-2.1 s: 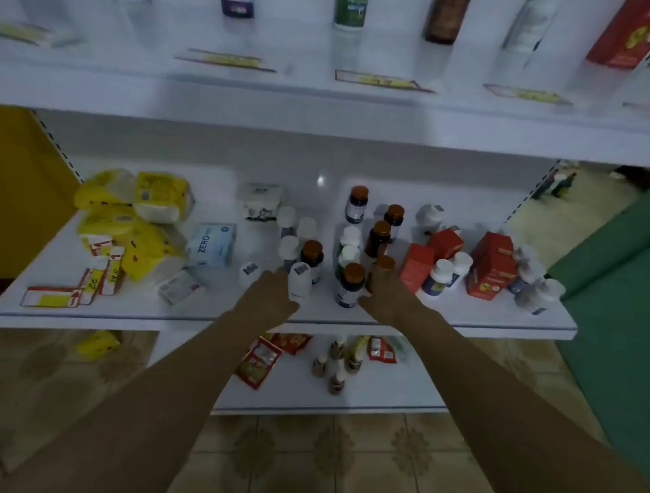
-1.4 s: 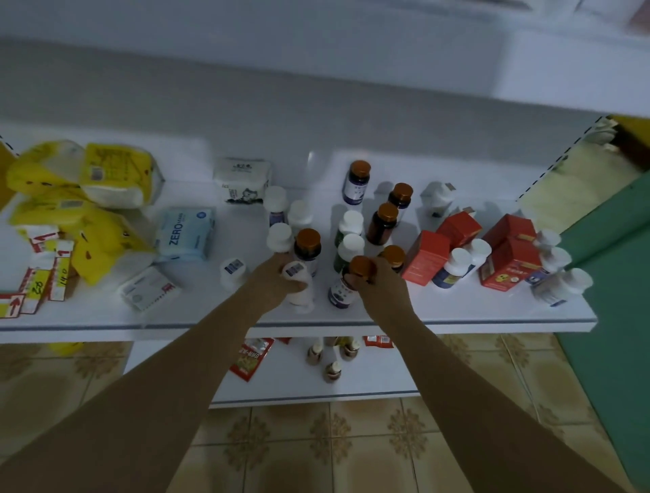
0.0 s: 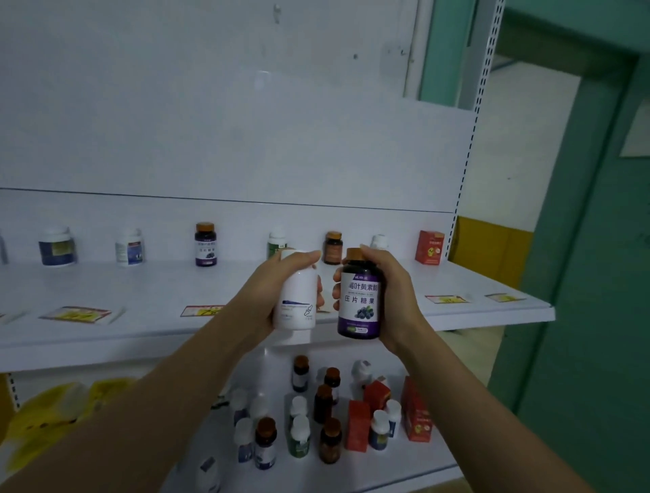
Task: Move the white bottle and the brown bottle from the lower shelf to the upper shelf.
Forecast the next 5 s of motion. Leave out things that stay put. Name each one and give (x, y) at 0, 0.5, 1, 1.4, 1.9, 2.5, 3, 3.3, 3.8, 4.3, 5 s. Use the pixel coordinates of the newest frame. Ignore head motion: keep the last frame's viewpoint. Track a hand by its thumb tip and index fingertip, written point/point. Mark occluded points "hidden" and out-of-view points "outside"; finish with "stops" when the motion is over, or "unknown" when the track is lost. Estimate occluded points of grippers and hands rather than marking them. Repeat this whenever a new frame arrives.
white bottle with blue stripe: (296, 295) (312, 288) (193, 272) (118, 255) (131, 240) (146, 248) (136, 247) (111, 247) (7, 257) (3, 243) (15, 251)
brown bottle with purple label: (361, 295) (370, 288) (267, 265) (227, 238) (228, 243) stops
left hand: (321, 253)/(314, 265) (334, 253)/(330, 262) (214, 232)/(209, 244) (142, 220)/(132, 231) (150, 216)/(144, 223) (165, 224)/(160, 231) (156, 222)/(149, 229) (133, 220)/(126, 228) (31, 227)/(25, 230) (19, 230)/(13, 220) (28, 239)/(17, 225)
right hand: (356, 250)/(341, 266) (367, 246)/(350, 260) (261, 229)/(249, 241) (208, 210)/(209, 215) (219, 222)/(225, 220) (220, 229)/(232, 223) (223, 246)/(235, 244) (175, 256)/(192, 256) (66, 266)/(93, 264) (30, 265)/(59, 266) (31, 266)/(51, 269)

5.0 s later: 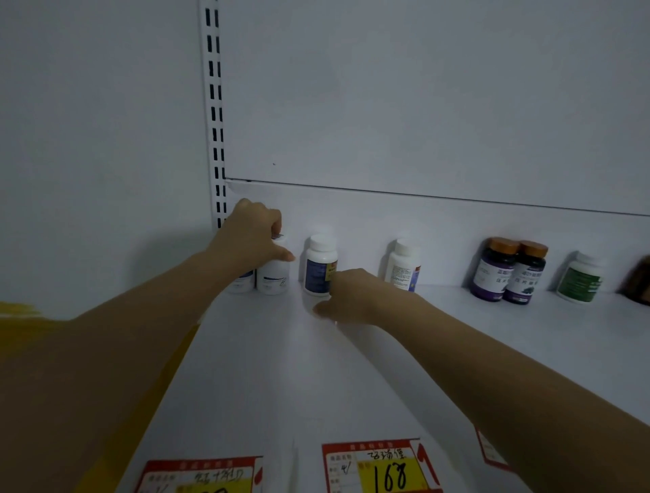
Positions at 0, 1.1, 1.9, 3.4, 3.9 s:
left hand: (296, 258)/(276, 235) outside/(552, 458) outside outside unknown
right hand: (319, 304)/(328, 302) outside outside outside unknown

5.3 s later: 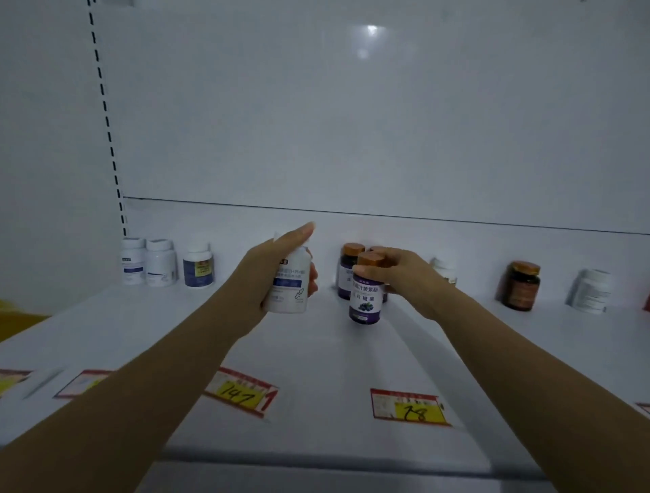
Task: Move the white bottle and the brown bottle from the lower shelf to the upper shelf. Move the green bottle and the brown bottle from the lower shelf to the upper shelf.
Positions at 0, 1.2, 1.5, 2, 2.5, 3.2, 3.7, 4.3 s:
white bottle with blue stripe: (289, 276) (247, 271) (202, 273) (141, 281) (105, 273) (119, 266) stops
brown bottle with purple label: (367, 290) (354, 285) stops
left hand: (315, 230)/(313, 260) (271, 230)/(270, 254) (228, 229)/(229, 252) (167, 267)/(162, 259) (124, 271)/(115, 259) (128, 280)/(125, 265) (111, 308)/(109, 294) outside
right hand: (356, 269)/(362, 257) (331, 254)/(337, 235) (274, 279)/(288, 274) (213, 295)/(234, 293) (186, 286)/(211, 285) (177, 298)/(204, 298) (164, 305)/(199, 300) outside

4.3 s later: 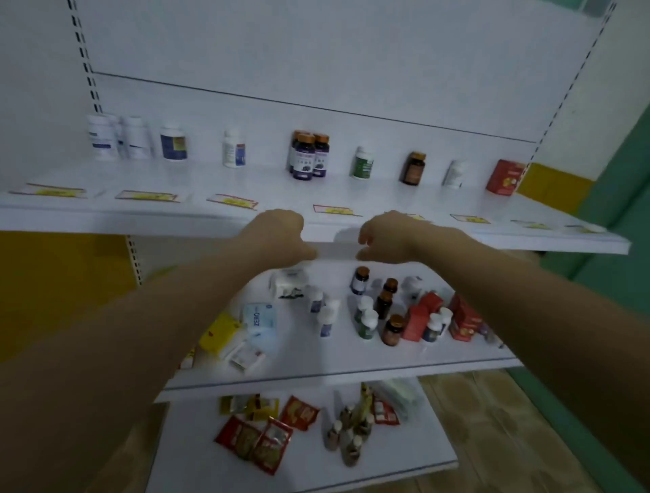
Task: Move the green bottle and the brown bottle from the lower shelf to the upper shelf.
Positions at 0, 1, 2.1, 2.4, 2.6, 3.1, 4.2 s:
white bottle with green label: (368, 324) (368, 324) (395, 317) (441, 270) (471, 218) (467, 172) (389, 169)
brown bottle with orange label: (393, 329) (393, 329) (422, 309) (488, 259) (520, 218) (541, 172) (436, 175)
left hand: (320, 247)/(300, 229) (375, 333)/(359, 319) (409, 293)/(402, 295) (462, 230)/(456, 242) (505, 171)/(491, 190) (515, 133)/(486, 140) (411, 160)/(401, 151)
right hand: (354, 251)/(367, 246) (415, 315)/(409, 307) (422, 291)/(413, 288) (485, 226)/(476, 240) (535, 167)/(503, 189) (553, 119)/(530, 143) (432, 163)/(433, 160)

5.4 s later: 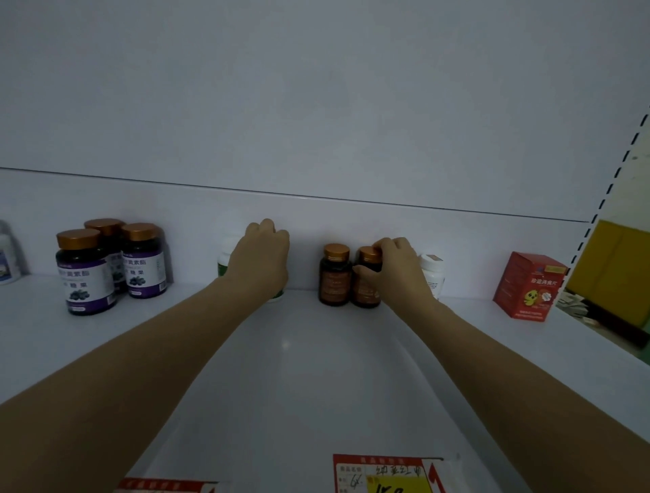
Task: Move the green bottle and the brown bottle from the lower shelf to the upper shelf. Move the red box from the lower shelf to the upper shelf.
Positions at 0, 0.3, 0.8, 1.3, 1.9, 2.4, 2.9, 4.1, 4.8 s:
white bottle with green label: (274, 290) (272, 281) (268, 268) stops
left hand: (275, 260)/(277, 247) (275, 259)/(281, 244) (302, 308)/(290, 292) outside outside unknown
right hand: (356, 264)/(374, 251) (356, 266)/(375, 250) (384, 312)/(395, 286) outside/(574, 482) outside outside outside unknown

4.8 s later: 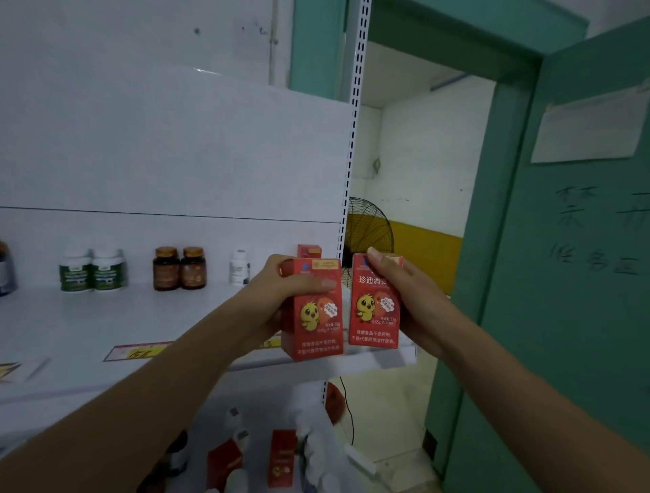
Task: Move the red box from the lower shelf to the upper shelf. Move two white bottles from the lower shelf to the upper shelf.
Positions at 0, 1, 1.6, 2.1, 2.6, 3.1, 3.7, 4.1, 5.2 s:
red box with cartoon chick: (313, 309) (318, 271) (315, 270) stops
red box with cartoon chick: (375, 302) (336, 267) stops
white bottle with blue and yellow label: (237, 482) (237, 482) (237, 482) (237, 482) (237, 482) (237, 482) (237, 482) (237, 482) outside
left hand: (341, 291)/(319, 271) (329, 277)/(309, 255) (324, 273)/(315, 260) (308, 284)/(290, 278) (294, 316)/(269, 308) outside/(260, 485) outside outside/(202, 481) outside
right hand: (365, 256)/(356, 266) (333, 269)/(334, 250) (326, 265)/(331, 244) (338, 272)/(344, 277) (328, 304)/(338, 295) (351, 483)/(353, 451) outside/(351, 474) outside/(277, 470) (221, 487)/(209, 488)

